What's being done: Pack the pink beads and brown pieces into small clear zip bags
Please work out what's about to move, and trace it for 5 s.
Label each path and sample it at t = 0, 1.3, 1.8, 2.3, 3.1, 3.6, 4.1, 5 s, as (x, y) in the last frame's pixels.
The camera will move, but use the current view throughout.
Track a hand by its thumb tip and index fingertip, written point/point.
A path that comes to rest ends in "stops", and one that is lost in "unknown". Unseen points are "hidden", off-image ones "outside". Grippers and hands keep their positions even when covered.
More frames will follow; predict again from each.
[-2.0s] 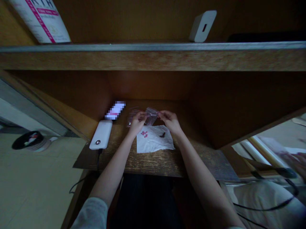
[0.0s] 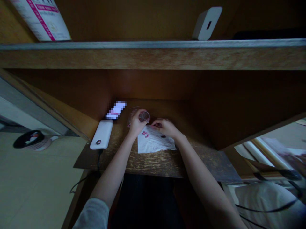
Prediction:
pink bead: hidden hidden (147, 132) (146, 133) (152, 119) hidden hidden hidden
right hand: (153, 127)/(151, 128) (154, 121)/(152, 120) (149, 133)/(146, 133) (148, 134)/(146, 134) (154, 120)/(152, 120) (153, 120)/(151, 119) (150, 134)/(147, 133) (152, 130)/(149, 131)

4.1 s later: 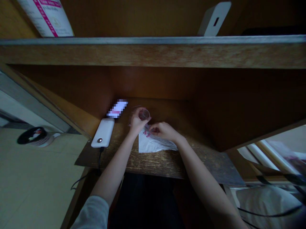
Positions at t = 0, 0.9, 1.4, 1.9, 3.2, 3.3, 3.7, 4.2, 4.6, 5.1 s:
small clear zip bag: (144, 115) (144, 116) (148, 118) (150, 118) (156, 118) (156, 118) (156, 119) (156, 122) (156, 120) (158, 120)
pink bead: (149, 132) (151, 127) (156, 118) (152, 119) hidden hidden hidden hidden hidden hidden
left hand: (149, 118)/(146, 110) (150, 119)/(147, 111) (151, 121)/(150, 113) (152, 121)/(153, 114) (153, 116)/(151, 113) (152, 114)/(151, 115) (151, 115)/(150, 117) (156, 118)/(155, 119) (155, 117)/(154, 116) (154, 115)/(154, 116)
right hand: (151, 133)/(148, 133) (153, 130)/(150, 130) (157, 119)/(155, 119) (154, 121)/(152, 120) (161, 115)/(158, 112) (162, 115)/(159, 110) (162, 116)/(160, 111) (157, 118)/(155, 113) (159, 117)/(157, 111) (159, 116)/(158, 110)

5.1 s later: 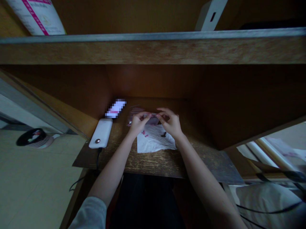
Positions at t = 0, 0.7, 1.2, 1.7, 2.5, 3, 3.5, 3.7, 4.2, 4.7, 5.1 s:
small clear zip bag: (153, 120) (133, 117) (133, 118) (130, 121) stops
small clear zip bag: hidden hidden hidden hidden (171, 115) (160, 116) (151, 117) (151, 121) (152, 124) (152, 121) (153, 121)
left hand: (152, 115)/(152, 116) (129, 105)/(131, 111) (130, 110)/(129, 112) (133, 115)/(128, 108) (150, 117)/(150, 116) (156, 121)/(157, 123) (151, 117)/(150, 118) (152, 118)/(150, 119) (153, 119)/(151, 121) (152, 118)/(152, 117) (152, 119)/(154, 117)
right hand: (157, 116)/(156, 110) (166, 111)/(164, 109) (172, 118)/(172, 113) (172, 120)/(172, 114) (173, 111)/(175, 105) (166, 111)/(167, 107) (154, 118)/(153, 116) (151, 120)/(149, 119) (152, 121)/(151, 124) (153, 120)/(151, 122) (154, 120)/(151, 120)

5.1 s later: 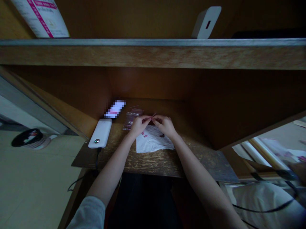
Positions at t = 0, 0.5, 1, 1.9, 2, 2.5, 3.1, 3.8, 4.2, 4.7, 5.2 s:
small clear zip bag: (152, 122) (151, 122) (151, 122) (152, 119) (153, 120) (150, 118) (133, 110) (141, 115) (143, 115) (149, 119) (147, 117)
pink bead: hidden hidden hidden hidden hidden hidden hidden (146, 133) (149, 129) (153, 118) hidden
left hand: (151, 119)/(153, 118) (150, 120)/(151, 121) (154, 124)/(153, 125) (156, 125)/(154, 114) (158, 129)/(156, 113) (154, 124)/(151, 112) (139, 111)/(132, 104) (148, 119)/(143, 108) (148, 120)/(145, 109) (152, 124)/(151, 113) (151, 122)/(148, 111)
right hand: (153, 120)/(150, 121) (152, 120)/(150, 121) (154, 122)/(152, 124) (159, 119)/(157, 121) (159, 120)/(157, 122) (158, 118)/(155, 120) (146, 132)/(145, 132) (147, 136)/(146, 135) (149, 131)/(147, 131) (154, 120)/(153, 119) (153, 120)/(152, 119)

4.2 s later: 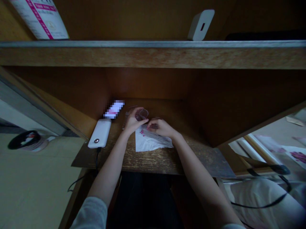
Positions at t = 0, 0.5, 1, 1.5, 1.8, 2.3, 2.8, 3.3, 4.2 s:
small clear zip bag: (142, 114) (148, 118) (146, 116) (141, 115) (142, 115) (143, 116) (148, 118) (148, 118) (139, 113)
pink bead: (148, 128) (152, 117) hidden hidden hidden hidden hidden hidden hidden
pink bead: hidden hidden hidden (144, 136) (144, 135) (147, 128) (152, 118) (152, 118) hidden
left hand: (147, 120)/(143, 109) (151, 124)/(149, 112) (150, 122)/(147, 110) (147, 119)/(143, 108) (147, 119)/(144, 109) (147, 120)/(144, 110) (152, 124)/(150, 112) (151, 123)/(149, 112) (146, 118)/(141, 107)
right hand: (148, 130)/(146, 130) (153, 119)/(152, 118) (152, 120)/(151, 118) (145, 137)/(144, 135) (146, 137)/(144, 136) (149, 130)/(147, 130) (154, 120)/(152, 119) (153, 120)/(151, 119) (145, 131)/(141, 130)

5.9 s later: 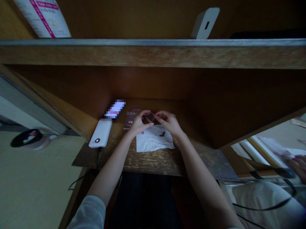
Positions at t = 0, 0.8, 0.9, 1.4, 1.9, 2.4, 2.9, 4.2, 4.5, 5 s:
small clear zip bag: (149, 118) (141, 114) (140, 113) (141, 114) (141, 114) (142, 114) (149, 118) (140, 114) (140, 114) (145, 116)
pink bead: (142, 133) (142, 133) (142, 133) (142, 133) (142, 132) (148, 123) (152, 116) hidden hidden hidden
pink bead: (143, 133) (143, 133) (143, 133) (143, 133) (143, 133) (143, 133) (143, 133) (143, 133) (143, 132) (151, 120)
left hand: (152, 124)/(150, 112) (147, 118)/(143, 108) (147, 117)/(142, 107) (147, 118)/(143, 108) (147, 118)/(143, 108) (147, 119)/(144, 108) (153, 124)/(151, 112) (145, 117)/(141, 107) (145, 118)/(142, 108) (149, 120)/(147, 111)
right hand: (156, 117)/(154, 117) (150, 124)/(149, 123) (149, 127)/(147, 126) (145, 132)/(142, 132) (145, 133)/(142, 133) (149, 124)/(147, 124) (154, 118)/(152, 119) (145, 134)/(143, 133) (145, 134)/(144, 133) (152, 121)/(151, 120)

